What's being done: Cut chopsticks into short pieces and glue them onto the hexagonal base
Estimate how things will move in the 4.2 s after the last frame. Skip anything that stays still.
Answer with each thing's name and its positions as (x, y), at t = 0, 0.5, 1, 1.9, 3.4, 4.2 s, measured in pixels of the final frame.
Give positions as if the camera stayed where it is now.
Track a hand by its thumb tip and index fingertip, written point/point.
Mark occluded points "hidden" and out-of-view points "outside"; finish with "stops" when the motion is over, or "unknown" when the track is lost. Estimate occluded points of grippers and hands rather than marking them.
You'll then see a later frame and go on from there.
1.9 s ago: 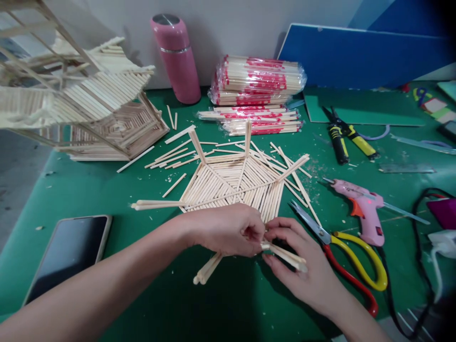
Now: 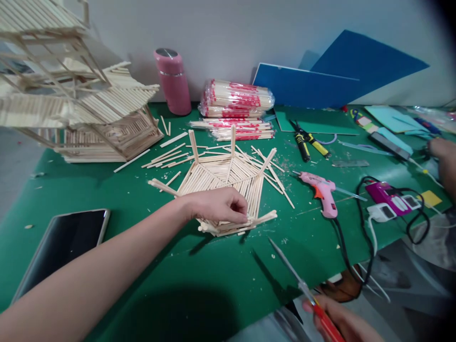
scissors with red and yellow handles: hidden (284, 294) (278, 284) (269, 270) hidden (266, 265)

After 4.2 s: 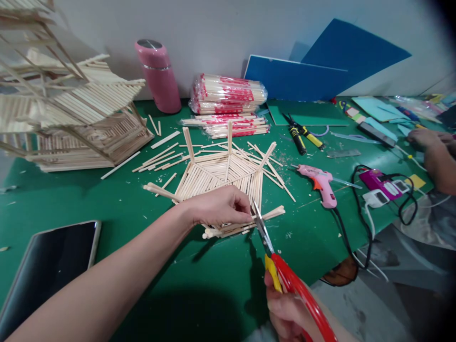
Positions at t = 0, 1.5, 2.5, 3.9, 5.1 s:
scissors with red and yellow handles: (275, 262) (350, 284) (315, 227) stops
pink hot glue gun: (320, 178) (320, 178) (320, 178) (320, 178) (350, 173)
short chopstick piece: (239, 226) (242, 227) (246, 225) (253, 221) (254, 219)
right hand: (261, 298)/(266, 288) (356, 301)/(340, 281) (266, 224)/(260, 212) (257, 209)/(262, 217) (337, 191)/(336, 192)

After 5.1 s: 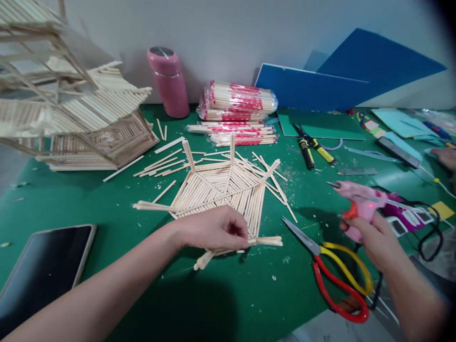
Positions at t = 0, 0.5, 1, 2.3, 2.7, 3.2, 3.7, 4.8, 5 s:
pink hot glue gun: (363, 198) (354, 177) hidden (305, 216) (303, 216) (303, 216) (309, 212) (328, 200) (328, 200)
right hand: (347, 217)/(345, 216) (345, 199)/(341, 201) unknown

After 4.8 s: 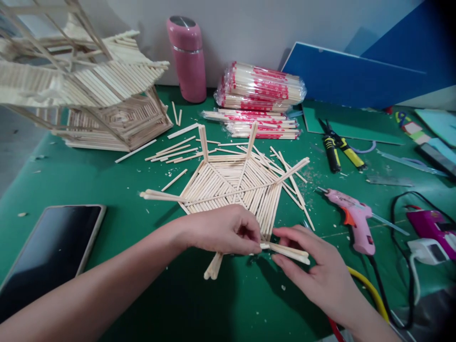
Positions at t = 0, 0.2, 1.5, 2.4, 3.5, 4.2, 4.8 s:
short chopstick piece: (262, 246) (263, 246) (246, 250) (248, 247) (254, 245) (253, 248) (251, 248)
left hand: (259, 252)/(259, 258) (260, 252)/(259, 259) (267, 234)/(259, 249) (249, 253)/(250, 239) (248, 248)/(255, 251) (249, 250)/(254, 258) (251, 253)/(256, 253)
right hand: (280, 258)/(272, 236) (278, 255)/(269, 240) (274, 254)/(266, 234) (274, 255)/(265, 234) stops

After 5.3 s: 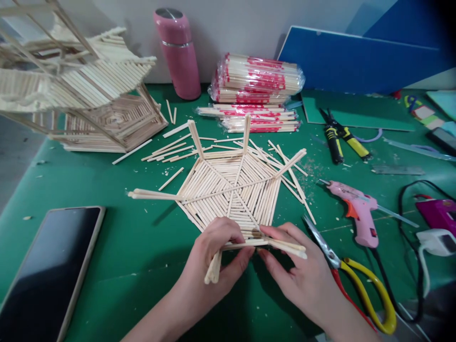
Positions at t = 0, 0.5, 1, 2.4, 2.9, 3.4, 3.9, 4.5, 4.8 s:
short chopstick piece: (248, 244) (248, 244) (249, 243) (249, 250) (252, 251) (253, 249) stops
left hand: (248, 247)/(246, 254) (248, 244)/(245, 254) (247, 243)/(245, 255) (244, 268)/(234, 241) (254, 272)/(244, 250) (256, 266)/(250, 257) (260, 264)/(253, 262) (256, 259)/(251, 258) (257, 260)/(252, 259)

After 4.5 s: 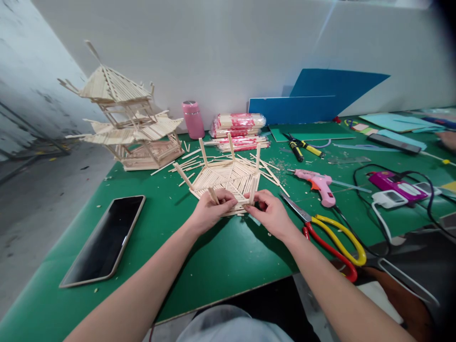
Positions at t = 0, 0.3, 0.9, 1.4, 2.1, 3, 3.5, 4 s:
left hand: (239, 202)/(238, 207) (239, 202)/(238, 207) (239, 202)/(238, 207) (225, 207)/(225, 208) (234, 205)/(233, 206) (232, 204)/(232, 210) (231, 204)/(232, 206) (229, 202)/(231, 205)

